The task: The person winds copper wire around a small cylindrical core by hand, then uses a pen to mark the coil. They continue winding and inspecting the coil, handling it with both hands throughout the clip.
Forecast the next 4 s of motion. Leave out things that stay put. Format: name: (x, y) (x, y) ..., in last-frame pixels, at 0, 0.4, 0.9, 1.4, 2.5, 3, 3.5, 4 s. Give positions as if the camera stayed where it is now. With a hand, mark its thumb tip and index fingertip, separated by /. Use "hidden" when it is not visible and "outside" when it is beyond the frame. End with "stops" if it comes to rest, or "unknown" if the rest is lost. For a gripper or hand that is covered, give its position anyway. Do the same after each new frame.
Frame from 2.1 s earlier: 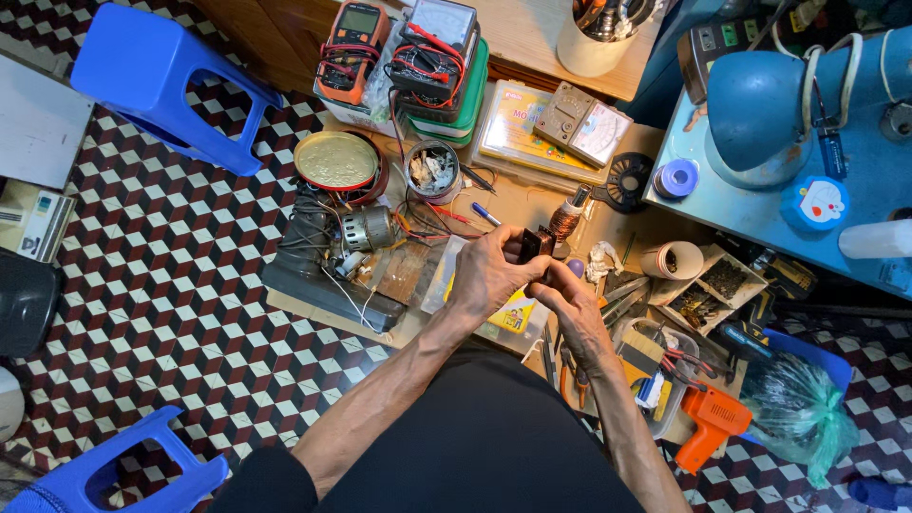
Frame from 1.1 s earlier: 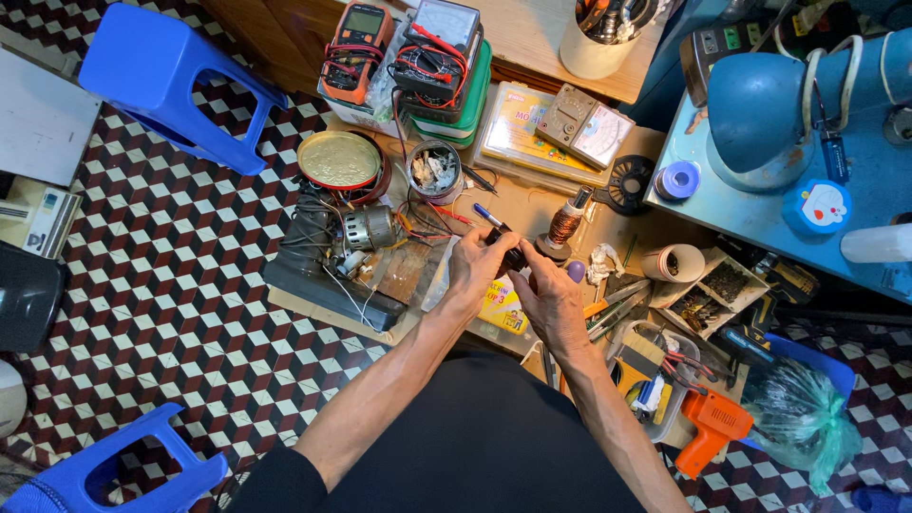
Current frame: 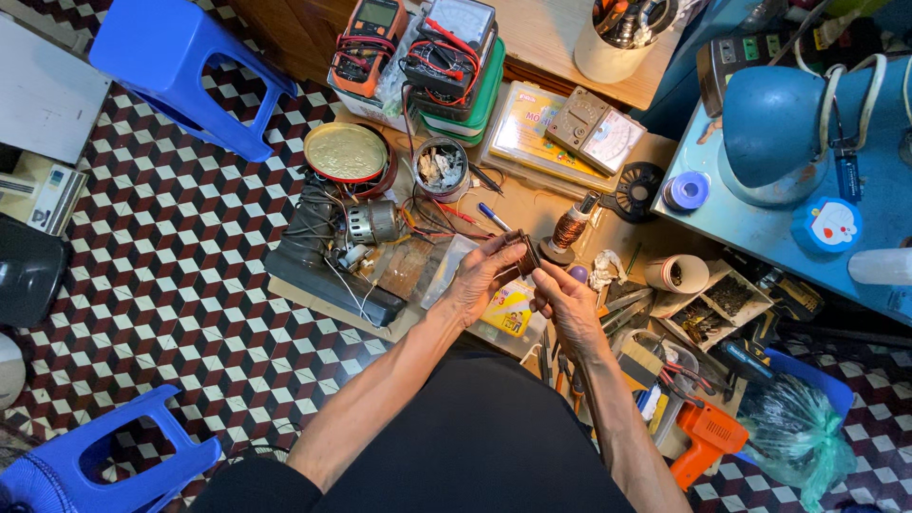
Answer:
small black bobbin wound with copper wire: (516, 256) (488, 248) (497, 256) (496, 245) (493, 240) (480, 245) (487, 259) (464, 225)
left hand: (515, 249)/(520, 238) (487, 239)/(482, 226) (494, 246)/(496, 235) (498, 245)/(498, 222) (504, 251)/(497, 228) (496, 254)/(488, 231) (497, 273)/(493, 248) (457, 209)/(465, 204)
right hand: (542, 273)/(531, 262) (545, 274)/(527, 264) (518, 292)/(513, 275) (515, 292)/(518, 272) (520, 291)/(513, 278) (523, 288)/(514, 283) (534, 244)/(526, 245) (537, 278)/(532, 274)

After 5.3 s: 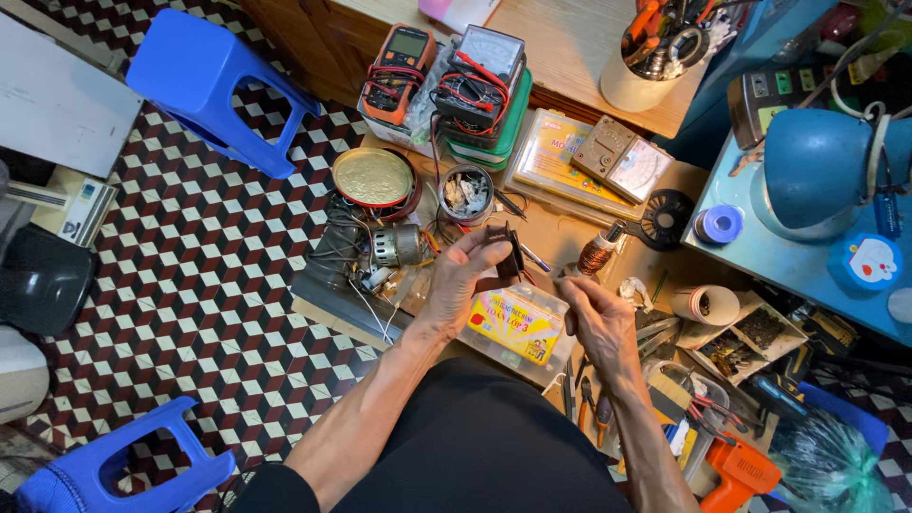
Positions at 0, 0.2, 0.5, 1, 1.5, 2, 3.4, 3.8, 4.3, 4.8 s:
small black bobbin wound with copper wire: (500, 256) (491, 245) (499, 251) (500, 259) (507, 246) (513, 264) (608, 250) (661, 231) stops
left hand: (501, 249)/(507, 233) (486, 238)/(492, 226) (492, 248)/(496, 226) (498, 259)/(501, 235) (513, 263)/(509, 232) (525, 284)/(516, 246) (598, 263)/(606, 235) (642, 251)/(663, 222) (648, 241)/(669, 218) (648, 245)/(663, 216)
right hand: (569, 288)/(558, 285) (559, 311)/(548, 305) (531, 324)/(551, 279) (521, 300)/(555, 233) (531, 289)/(538, 274) (564, 286)/(566, 280) (659, 304)/(648, 304) (695, 293)/(681, 293) (697, 285)/(684, 288) (710, 285)/(691, 291)

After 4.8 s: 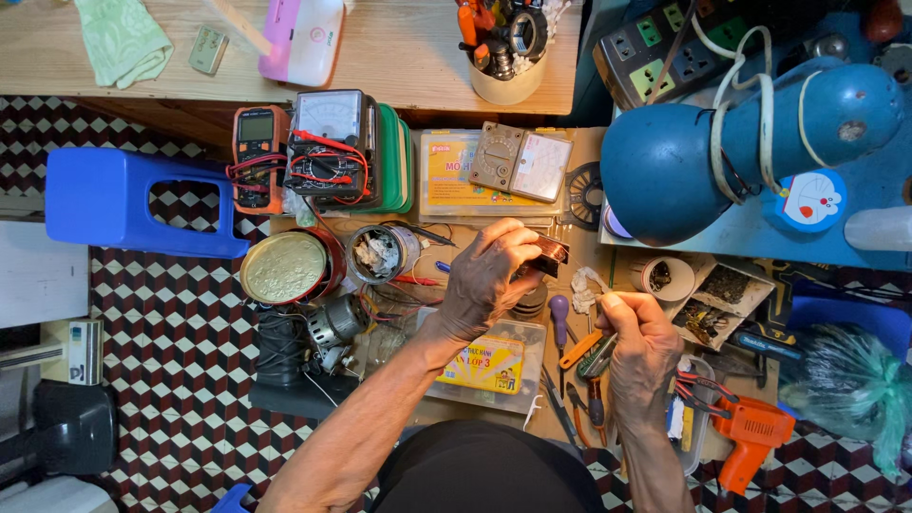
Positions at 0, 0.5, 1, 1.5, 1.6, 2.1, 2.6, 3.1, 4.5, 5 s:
small black bobbin wound with copper wire: (546, 255) (533, 264) (524, 257) (522, 258) (519, 260) (505, 274) (507, 277) (507, 268) (351, 273) (269, 294)
left hand: (541, 273)/(536, 248) (537, 282)/(530, 244) (535, 276)/(529, 248) (530, 275)/(528, 248) (529, 277)/(526, 251) (521, 290)/(506, 257) (516, 290)/(511, 256) (516, 286)/(508, 248) (374, 272)/(349, 254) (293, 301)/(273, 283)
right hand: (616, 300)/(602, 308) (594, 302)/(587, 303) (555, 294)/(551, 287) (546, 298)/(544, 296) (547, 299)/(546, 295) (544, 304)/(545, 309) (545, 318)/(547, 321) (539, 315)/(539, 314) (499, 446)/(498, 446) (407, 470)/(409, 458)

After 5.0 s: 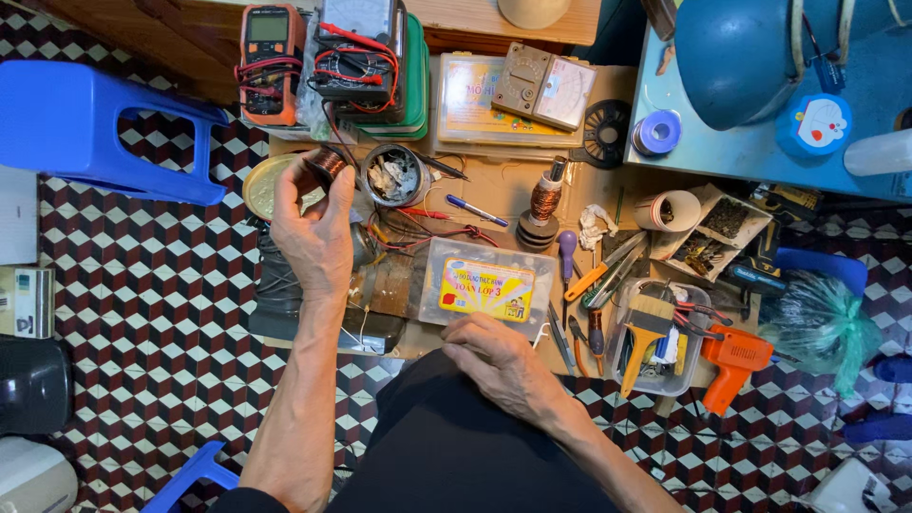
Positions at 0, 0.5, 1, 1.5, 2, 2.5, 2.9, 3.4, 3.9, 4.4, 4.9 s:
small black bobbin wound with copper wire: (321, 168) (177, 182) (67, 188) (127, 188) (237, 166) (501, 252) (610, 262) (622, 257) (597, 232) (600, 228) (594, 222)
left hand: (346, 176)/(323, 159) (194, 175)/(160, 165) (87, 183)/(66, 186) (136, 178)/(111, 175) (258, 174)/(235, 155) (523, 260)/(500, 231) (613, 274)/(614, 243) (623, 273)/(628, 241) (612, 249)/(600, 213) (623, 243)/(608, 218) (617, 232)/(592, 209)
right hand: (451, 352)/(450, 344) (420, 241)/(421, 234) (450, 183)/(451, 183) (441, 220)/(443, 213) (501, 289)/(499, 278) (686, 314)/(669, 304) (781, 334)/(783, 303) (643, 280)/(626, 261) (641, 258)/(634, 257) (643, 250)/(639, 251) (677, 233)/(662, 239)

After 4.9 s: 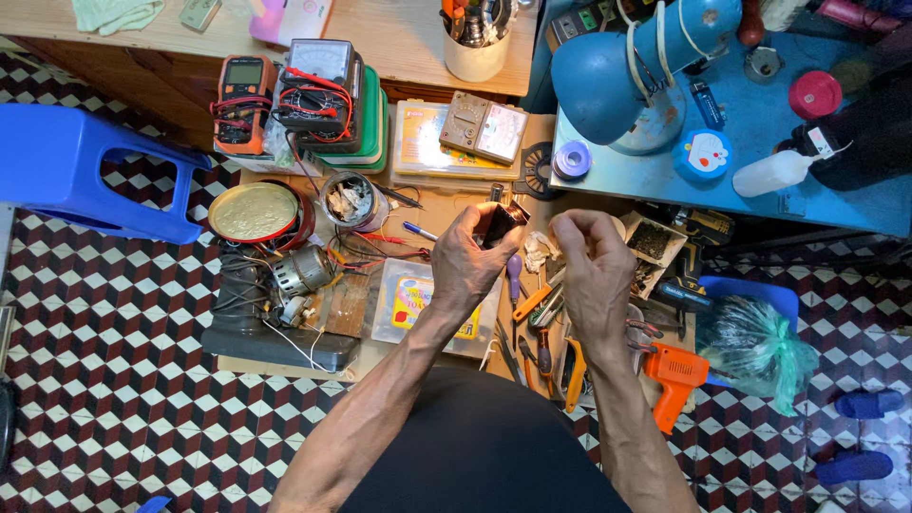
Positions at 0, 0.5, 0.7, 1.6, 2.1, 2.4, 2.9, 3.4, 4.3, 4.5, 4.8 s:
small black bobbin wound with copper wire: (502, 224) (497, 224) (496, 221) (491, 218) (495, 213) (495, 212) (497, 207) (504, 205) (521, 217) stops
left hand: (519, 231)/(501, 214) (517, 230)/(496, 211) (516, 228)/(496, 210) (506, 224)/(489, 203) (505, 229)/(490, 201) (499, 228)/(486, 200) (501, 227)/(492, 199) (505, 222)/(493, 195) (520, 232)/(512, 209) stops
right hand: (556, 224)/(550, 232) (498, 253)/(514, 285) (490, 251)/(507, 278) (547, 201)/(541, 205) (518, 213)/(522, 207) (521, 215)/(523, 206) (528, 221)/(528, 212) (537, 217)/(531, 210) (547, 219)/(553, 245) (548, 220)/(549, 246) (544, 223)/(535, 238)

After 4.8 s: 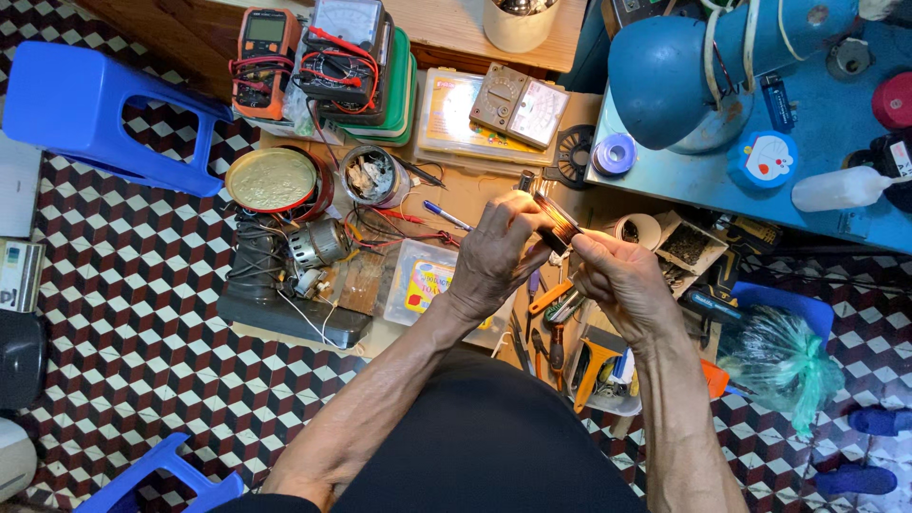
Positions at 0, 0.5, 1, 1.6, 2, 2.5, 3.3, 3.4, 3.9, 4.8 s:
small black bobbin wound with copper wire: (556, 224) (562, 218) (562, 212) (562, 208) (564, 206) (566, 210) (571, 198) stops
left hand: (550, 244)/(546, 221) (550, 246)/(546, 195) (536, 199)/(549, 182) (542, 195)/(551, 179) (543, 193)/(552, 176) (548, 196)/(552, 177) (561, 194)/(559, 174) (563, 192)/(560, 173) (557, 193)/(555, 177) (555, 190)/(556, 179)
right hand: (580, 235)/(567, 248) (585, 235)/(570, 226) (581, 232)/(572, 216) (579, 230)/(576, 212) stops

